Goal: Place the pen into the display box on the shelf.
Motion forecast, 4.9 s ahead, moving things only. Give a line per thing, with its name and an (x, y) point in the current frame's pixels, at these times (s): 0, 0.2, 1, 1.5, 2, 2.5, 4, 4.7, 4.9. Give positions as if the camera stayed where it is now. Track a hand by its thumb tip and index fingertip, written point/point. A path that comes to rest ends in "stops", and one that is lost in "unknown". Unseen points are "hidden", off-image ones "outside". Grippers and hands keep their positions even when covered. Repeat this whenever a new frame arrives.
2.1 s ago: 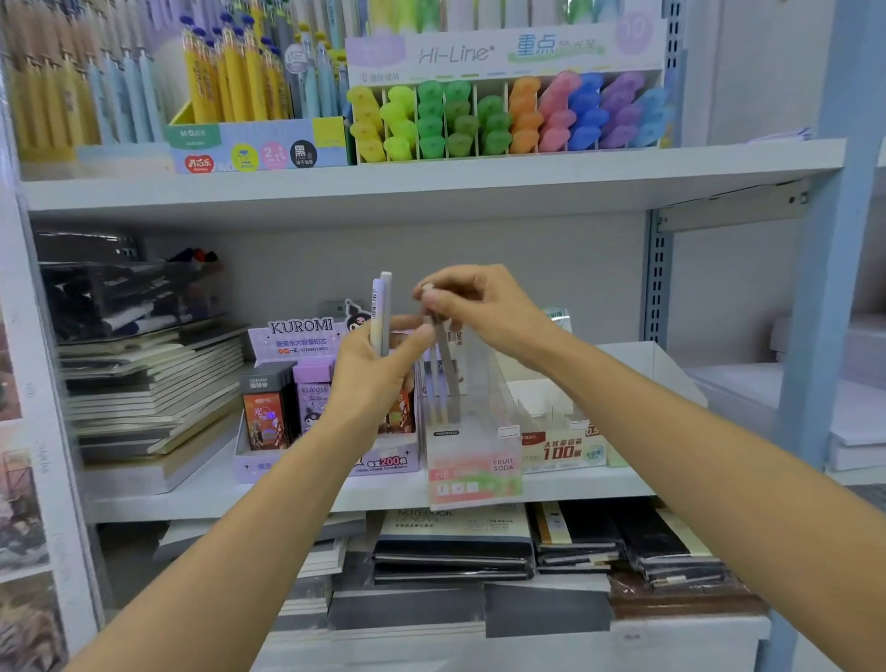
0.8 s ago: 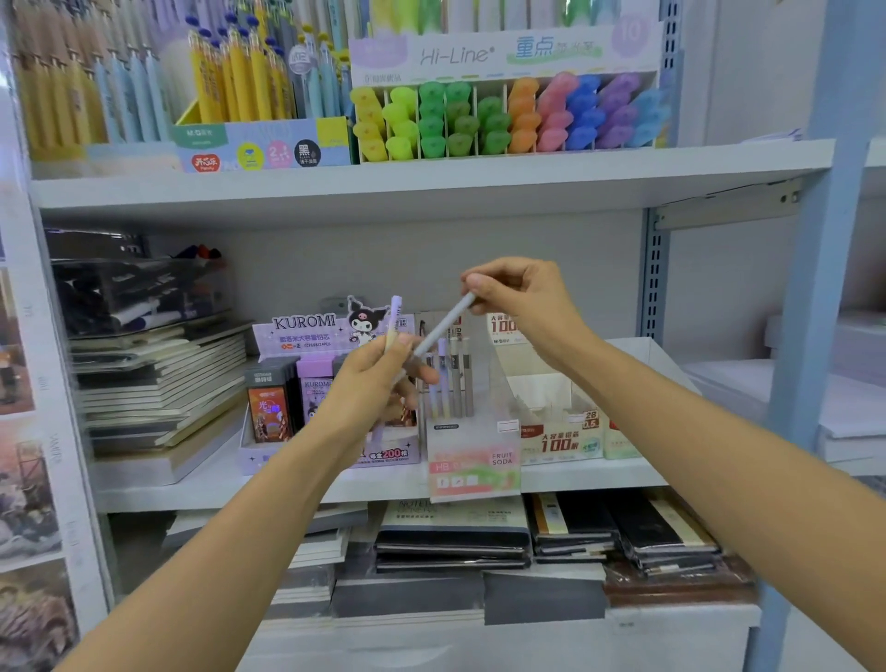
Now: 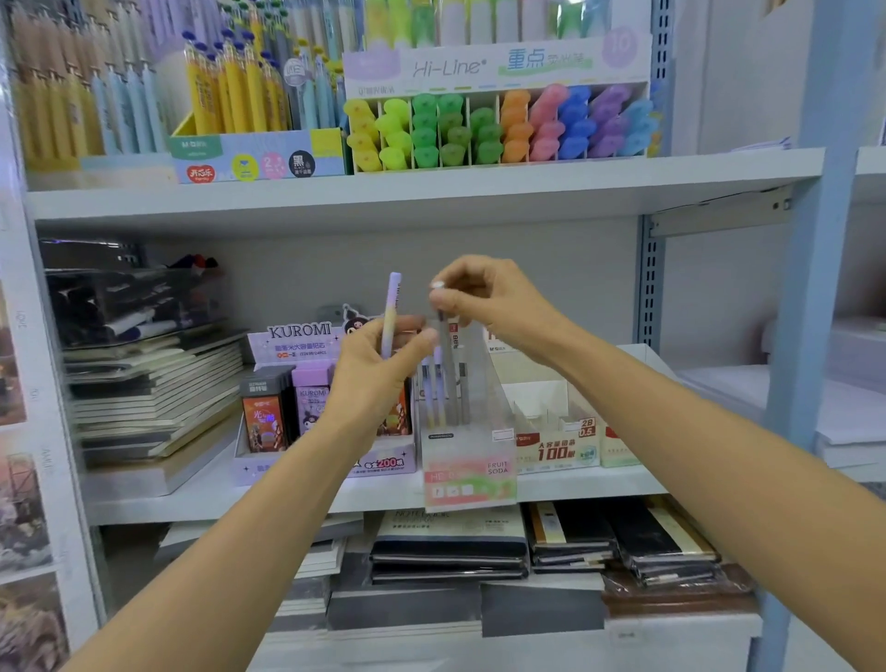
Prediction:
gray pen with white cap: (447, 346) (482, 342) (474, 372) (476, 372) (478, 371) (474, 378) (467, 387) stops
lavender and yellow pen: (386, 338) (396, 361) (403, 377) (410, 371) (408, 377) (407, 377) (439, 378) (430, 384) (432, 382)
left hand: (429, 326)/(427, 319) (399, 354)/(423, 348) (410, 364)/(421, 367) (427, 360)/(421, 365) (425, 364)/(414, 370) (427, 367)/(415, 370) (451, 457)/(431, 390) (453, 453)/(429, 377) (455, 447)/(430, 370)
right hand: (431, 297)/(432, 294) (476, 300)/(493, 297) (467, 330)/(471, 331) (468, 333)/(472, 333) (472, 328)/(476, 329) (463, 344)/(471, 335) (440, 341)/(443, 347) (426, 353)/(431, 347) (424, 344)/(424, 339)

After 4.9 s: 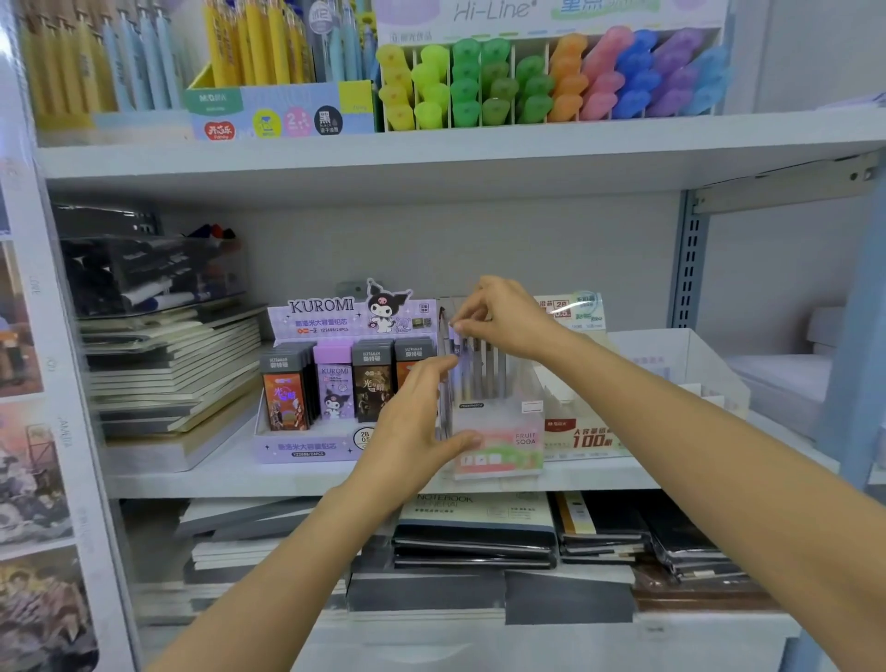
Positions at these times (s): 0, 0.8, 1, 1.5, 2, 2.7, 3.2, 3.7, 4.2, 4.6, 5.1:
gray pen with white cap: hidden hidden hidden hidden hidden outside (476, 471) (491, 338) (475, 350) (470, 356) (469, 357)
gray pen with white cap: hidden hidden hidden hidden hidden hidden (399, 620) (402, 399) (414, 385) (425, 378) (443, 373)
gray pen with white cap: hidden hidden hidden hidden hidden hidden (390, 620) (391, 395) (404, 385) (409, 394) (428, 386)
pale pink pen: hidden hidden hidden hidden hidden outside (370, 654) (374, 437) (389, 425) (393, 425) (410, 419)
left hand: (486, 432)/(460, 350) outside outside outside outside outside (423, 586)/(451, 600) (407, 379)/(436, 378) (421, 382)/(446, 373) (430, 380)/(453, 374) (451, 371)/(471, 363)
right hand: (453, 322)/(452, 317) outside outside outside outside outside (508, 423)/(505, 425) (502, 293)/(510, 297) (472, 314)/(477, 318) (461, 327)/(471, 320) (454, 318)/(449, 315)

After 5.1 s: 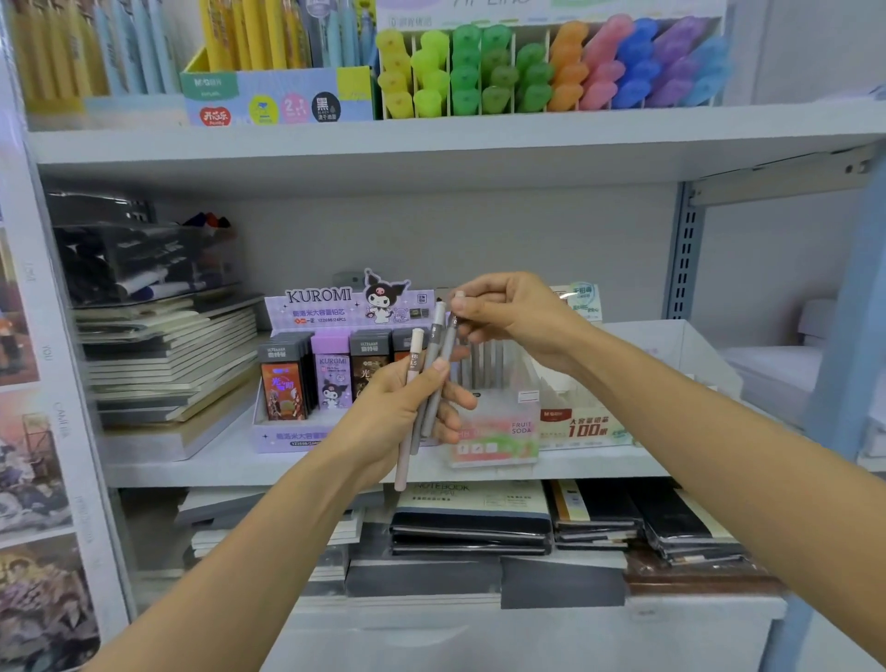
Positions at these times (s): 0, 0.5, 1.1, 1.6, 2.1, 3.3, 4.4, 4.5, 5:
gray pen with white cap: (442, 363) (493, 330) (487, 341) (486, 341) (475, 352) stops
gray pen with white cap: (426, 376) (409, 366) (419, 363) (424, 361) (428, 364) (501, 342) (493, 350) stops
pale pink pen: (408, 409) (404, 400) (406, 409) (405, 405) (405, 407) (428, 390) (524, 302) (515, 318) (505, 342)
left hand: (449, 361)/(469, 354) (428, 363)/(445, 359) (433, 365)/(456, 366) (430, 359)/(452, 365) (431, 363)/(453, 367) (442, 362)/(464, 361) (471, 390)/(482, 361) (475, 416)/(488, 379) (471, 424)/(488, 372)
right hand: (453, 308)/(448, 306) (501, 285)/(507, 281) (487, 303)/(492, 299) (488, 302)/(493, 296) (465, 330)/(472, 322) (499, 310)/(500, 302) (534, 250)/(543, 254) (521, 272)/(534, 275) (489, 304)/(504, 298)

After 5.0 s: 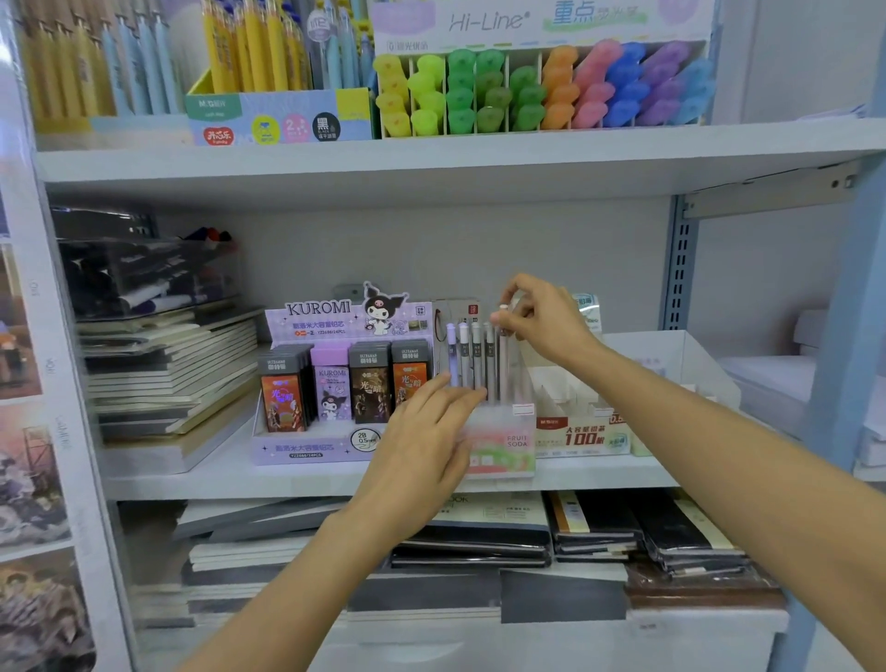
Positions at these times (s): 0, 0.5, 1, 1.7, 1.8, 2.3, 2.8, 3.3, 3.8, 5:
gray pen with white cap: hidden hidden hidden hidden hidden hidden hidden outside outside (468, 356)
light blue pen: hidden hidden hidden hidden hidden hidden hidden outside outside (409, 394)
purple pen: hidden hidden hidden hidden hidden hidden outside outside outside (375, 416)
left hand: (469, 435)/(486, 384) (475, 444)/(482, 377) outside outside outside outside outside outside (450, 671)/outside (409, 378)/(434, 379)
right hand: (487, 316)/(502, 310) (504, 306)/(497, 318) outside outside outside outside outside outside outside (473, 322)/(468, 322)

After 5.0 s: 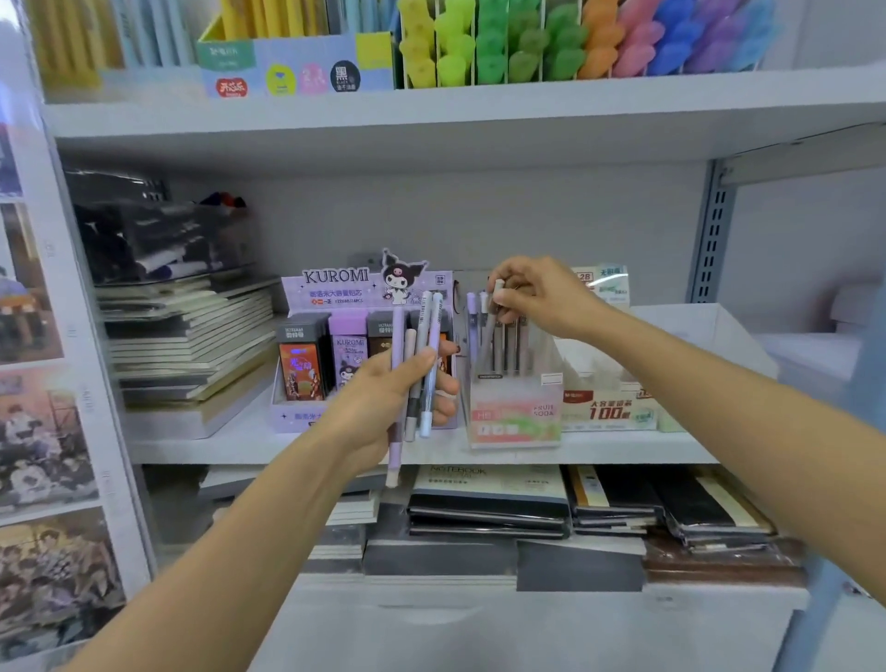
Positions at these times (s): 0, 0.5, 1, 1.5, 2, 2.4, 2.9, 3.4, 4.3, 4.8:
light blue pen: (431, 364) (438, 368) (460, 320) (454, 336) (496, 279) (496, 325) (493, 334) hidden hidden (493, 335)
gray pen with white cap: (418, 366) (426, 366) (389, 347) (387, 319) (426, 317) (440, 339) (439, 345) (473, 343) (509, 307) (537, 272)
pale pink pen: (403, 407) (407, 412) (377, 405) (390, 382) (410, 382) (418, 388) (418, 390) (438, 397) (436, 351) (447, 360)
purple pen: (396, 385) (402, 391) (369, 381) (372, 356) (403, 349) (409, 376) (408, 380) (428, 385) (427, 342) (437, 346)
left hand: (430, 348)/(456, 349) (440, 352)/(467, 352) (420, 340)/(434, 351) (432, 315)/(443, 319) (444, 305)/(457, 326) (438, 331)/(465, 340) (441, 335)/(465, 339) (464, 337)/(489, 345) (493, 304)/(485, 315) (462, 316)/(476, 325)
right hand: (496, 291)/(490, 292) (469, 292)/(470, 279) (517, 276)/(514, 277) (496, 382)/(480, 390) (520, 227)/(510, 217) (505, 295)/(503, 287) (490, 303)/(492, 294) (495, 269)/(486, 269) (504, 291)/(489, 274) (549, 232)/(548, 223)

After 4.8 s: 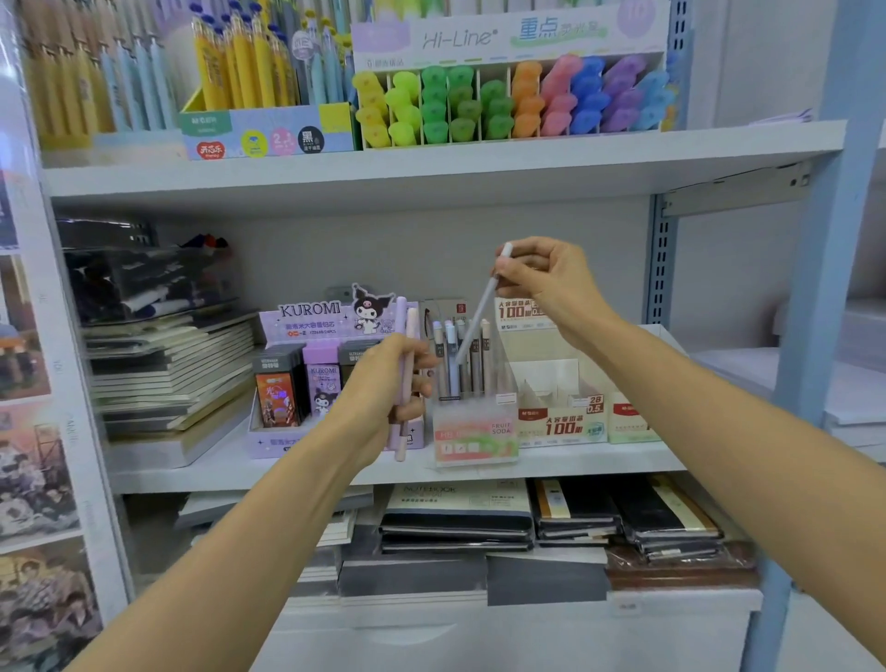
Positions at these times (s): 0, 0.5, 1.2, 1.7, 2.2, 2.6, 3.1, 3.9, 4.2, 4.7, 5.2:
gray pen with white cap: (482, 303) (472, 357) (464, 359) stops
pale pink pen: (407, 384) (399, 394) (437, 350) (426, 350) (472, 306) (483, 354) (473, 360) hidden hidden (477, 357) (477, 357)
purple pen: (397, 371) (389, 385) (386, 389) (360, 332) (395, 337) (405, 348) (413, 353) (415, 330) (450, 332) (495, 318) (493, 356)
left hand: (419, 344)/(433, 351) (407, 359)/(426, 368) (410, 368)/(425, 380) (402, 325)/(404, 319) (406, 329)/(424, 327) (413, 364)/(423, 369) (411, 368)/(425, 364) (424, 330)/(424, 311) (465, 326)/(469, 305) (460, 408)/(463, 365) (454, 431)/(460, 375)
right hand: (495, 267)/(495, 259) (470, 329)/(473, 315) (479, 295)/(477, 299) (449, 341)/(442, 352) (490, 254)/(494, 254) (481, 313)/(489, 311) (466, 323)/(470, 321) (465, 345)/(463, 355) (442, 288)/(436, 273) (508, 272)/(498, 272) (494, 316)/(486, 319)

